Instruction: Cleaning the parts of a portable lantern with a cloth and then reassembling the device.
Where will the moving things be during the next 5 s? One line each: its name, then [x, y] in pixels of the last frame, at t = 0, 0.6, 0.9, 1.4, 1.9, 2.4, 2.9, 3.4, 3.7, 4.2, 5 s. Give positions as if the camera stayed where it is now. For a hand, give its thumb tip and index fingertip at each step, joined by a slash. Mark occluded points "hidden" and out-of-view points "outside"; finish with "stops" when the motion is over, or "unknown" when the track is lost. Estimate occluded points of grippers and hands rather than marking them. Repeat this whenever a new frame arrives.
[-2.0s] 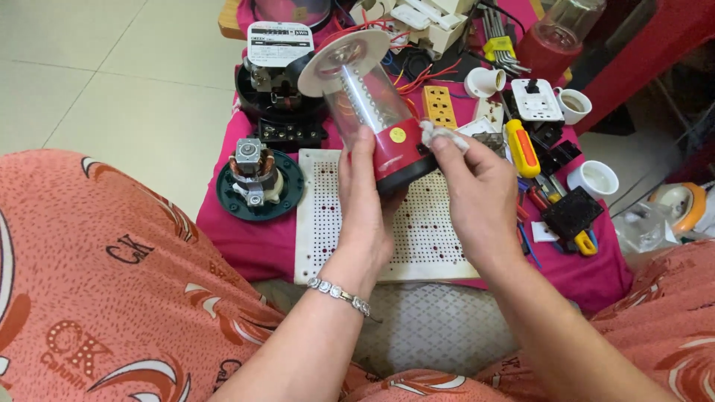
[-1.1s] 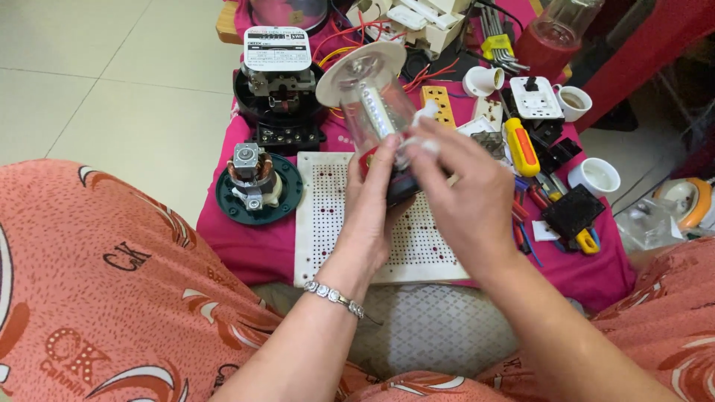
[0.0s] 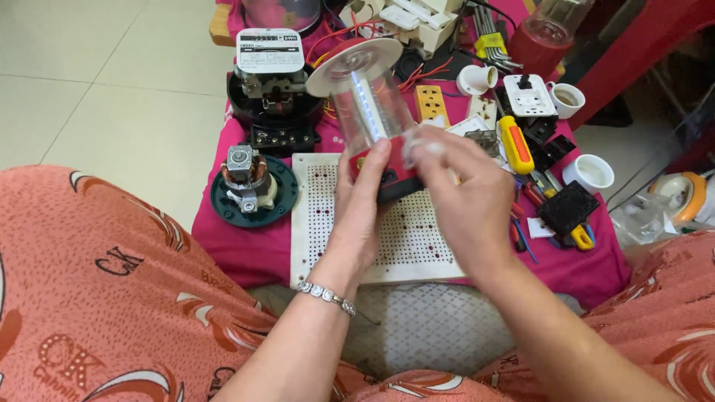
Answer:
red portable LED lantern: [370, 118] [370, 127] [374, 129] [386, 131] [410, 137] [378, 134] [379, 135] [371, 129] [371, 136] [361, 136] [356, 133]
small white cloth: [420, 145] [433, 142] [436, 154] [431, 162] [455, 151] [410, 172] [423, 169] [433, 162] [437, 157] [439, 155] [401, 177]
left hand: [386, 135]/[359, 131] [385, 137]/[362, 140] [385, 140]/[367, 145] [394, 147]/[377, 146] [383, 148]/[404, 160] [385, 141]/[375, 147] [388, 149]/[375, 145] [392, 149]/[356, 139] [385, 147]/[359, 145] [368, 142]/[360, 150] [384, 140]/[345, 149]
right hand: [414, 151]/[406, 149] [417, 162]/[408, 149] [428, 163]/[427, 134] [421, 164]/[422, 137] [454, 151]/[451, 133] [402, 175]/[405, 150] [417, 180]/[421, 153] [430, 173]/[429, 145] [444, 167]/[440, 148] [447, 163]/[443, 149] [397, 187]/[398, 163]

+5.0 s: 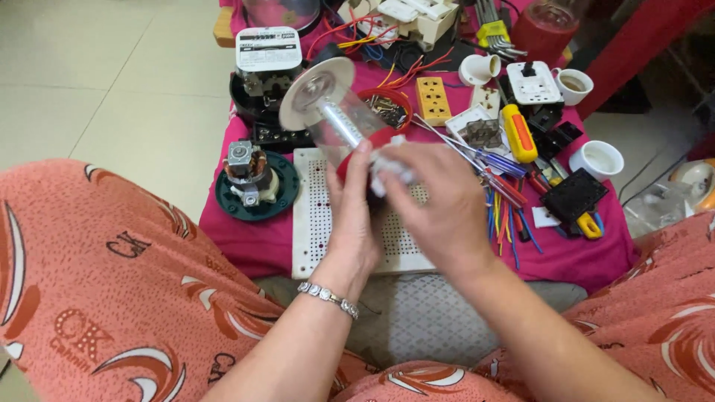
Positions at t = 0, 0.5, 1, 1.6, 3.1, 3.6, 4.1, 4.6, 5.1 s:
red portable LED lantern: [346, 127] [383, 124] [352, 123] [349, 111] [399, 117] [411, 128] [410, 130] [397, 123] [394, 117]
small white cloth: [389, 166] [431, 121] [410, 155] [436, 153] [435, 119] [421, 144] [409, 141] [431, 120] [434, 130]
left hand: [368, 131]/[339, 144] [370, 127]/[366, 124] [375, 128]/[339, 130] [384, 127]/[330, 118] [365, 138]/[410, 141] [388, 150]/[403, 131] [383, 148]/[409, 148] [367, 138]/[407, 147] [393, 125]/[385, 117]
right hand: [386, 176]/[384, 153] [432, 123]/[434, 112] [406, 163]/[408, 139] [429, 160]/[433, 147] [446, 122]/[437, 104] [429, 147]/[416, 128] [411, 146]/[400, 131] [436, 130]/[427, 105] [432, 135]/[431, 114]

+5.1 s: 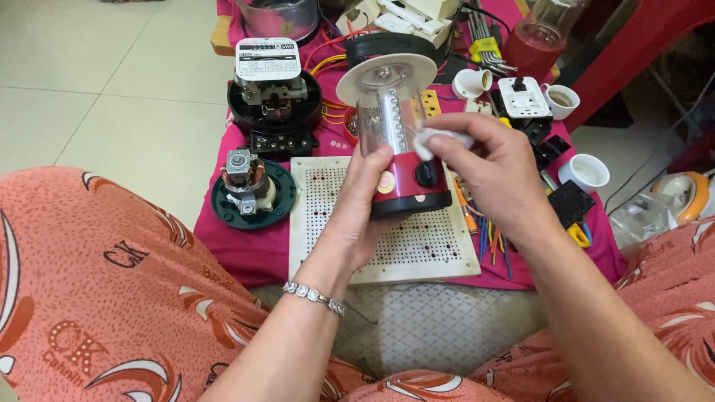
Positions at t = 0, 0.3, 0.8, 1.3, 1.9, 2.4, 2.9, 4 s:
red portable LED lantern: [395, 127] [395, 134] [398, 133] [399, 142] [386, 143] [386, 144] [386, 143] [403, 154]
small white cloth: [433, 141] [432, 125] [433, 136] [436, 138] [416, 155] [417, 123] [405, 104] [419, 104]
left hand: [396, 136]/[385, 127] [418, 148]/[367, 123] [419, 152]/[363, 126] [427, 175]/[365, 137] [418, 181]/[349, 142] [419, 181]/[349, 143] [410, 183]/[348, 147] [410, 177]/[375, 154]
right hand: [431, 145]/[431, 125] [436, 127]/[434, 113] [440, 138]/[436, 129] [435, 142]/[436, 128] [414, 161]/[409, 141] [424, 122]/[418, 123] [408, 109]/[402, 93] [426, 104]/[426, 103]

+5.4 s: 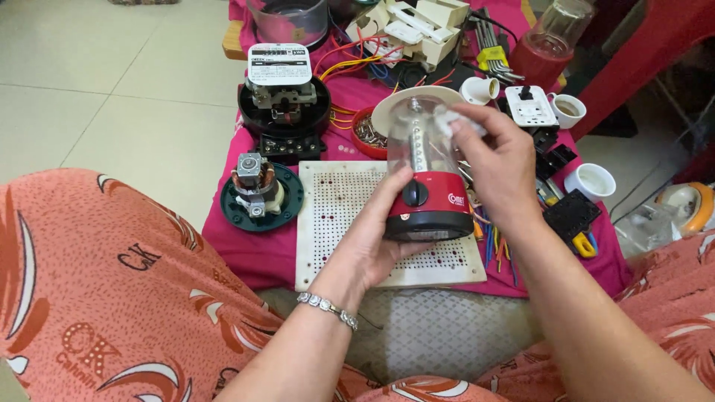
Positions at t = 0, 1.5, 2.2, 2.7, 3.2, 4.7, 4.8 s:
red portable LED lantern: [425, 159] [376, 142] [356, 139] [362, 141] [368, 141] [382, 140] [385, 138]
small white cloth: [454, 122] [429, 159] [418, 183] [414, 192] [421, 177] [413, 159] [432, 153]
left hand: [407, 159]/[415, 172] [378, 145]/[353, 137] [362, 135]/[332, 142] [372, 144]/[336, 147] [373, 144]/[340, 145] [362, 156]/[393, 152] [361, 155]/[393, 155]
right hand: [455, 129]/[453, 109] [431, 152]/[424, 145] [416, 187]/[419, 167] [408, 190]/[406, 174] [413, 177]/[412, 161] [410, 161]/[405, 145] [433, 153]/[423, 141]

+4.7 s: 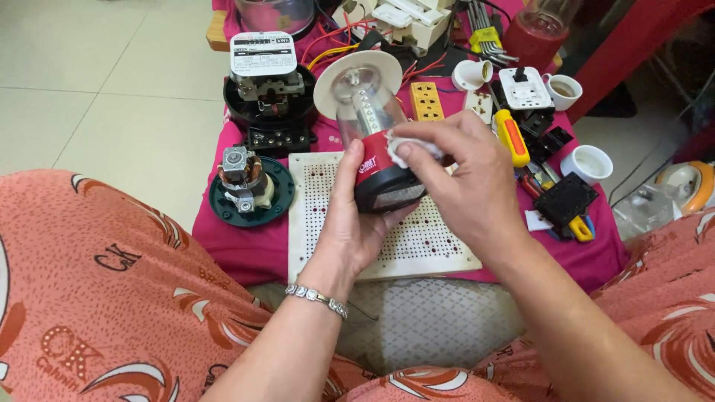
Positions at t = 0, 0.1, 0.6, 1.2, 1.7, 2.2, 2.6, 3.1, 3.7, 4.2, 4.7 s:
red portable LED lantern: [374, 131] [378, 129] [374, 142] [378, 124] [388, 126] [381, 131] [382, 127] [386, 137] [386, 86] [382, 95] [401, 90]
small white cloth: [407, 150] [426, 143] [433, 144] [394, 173] [391, 178] [397, 177] [390, 148] [426, 126] hidden hidden hidden
left hand: [354, 147]/[387, 143] [353, 147]/[387, 146] [346, 142]/[395, 146] [346, 100]/[390, 111] [352, 106]/[403, 119] [351, 113]/[405, 118] [367, 113]/[419, 131] [373, 121]/[416, 123] [421, 126]/[348, 116] [440, 151]/[341, 123] [454, 169]/[354, 107]
right hand: [403, 152]/[398, 135] [427, 142]/[417, 131] [434, 145]/[424, 129] [396, 183]/[399, 164] [399, 182]/[400, 167] [401, 184]/[399, 164] [396, 180]/[389, 158] [435, 123]/[431, 95] [437, 180]/[422, 178] [462, 146]/[439, 140] [418, 183]/[390, 186]

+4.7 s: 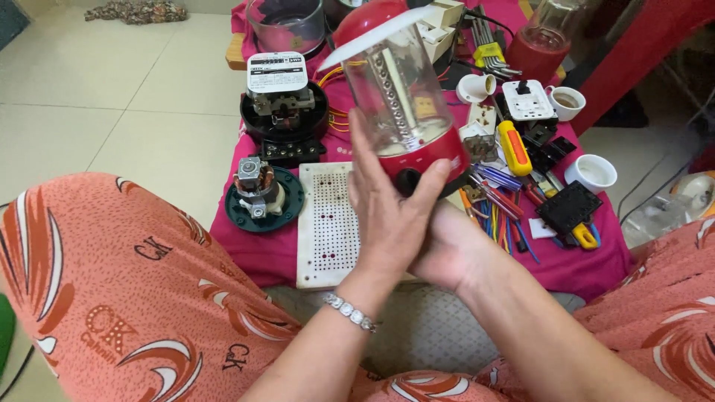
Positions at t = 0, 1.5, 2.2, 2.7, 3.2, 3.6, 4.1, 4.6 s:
red portable LED lantern: [400, 98] [409, 142] [408, 142] [407, 144] [403, 139] [402, 136] [383, 134] [397, 134]
small white cloth: hidden [477, 158] [397, 164] [396, 155] [393, 147] [466, 82] [370, 99] [416, 129]
left hand: [449, 169]/[356, 115] [426, 206]/[368, 142] [421, 213]/[367, 148] [420, 212]/[367, 151] [413, 209]/[360, 148] [423, 193]/[375, 123] [412, 172]/[372, 120] [405, 172]/[373, 117]
right hand: [419, 185]/[393, 188] [492, 145]/[493, 138] [404, 176]/[399, 160] [404, 166]/[402, 150] [403, 156]/[398, 136] [481, 86]/[482, 67] [369, 104]/[369, 86] [410, 170]/[406, 132]

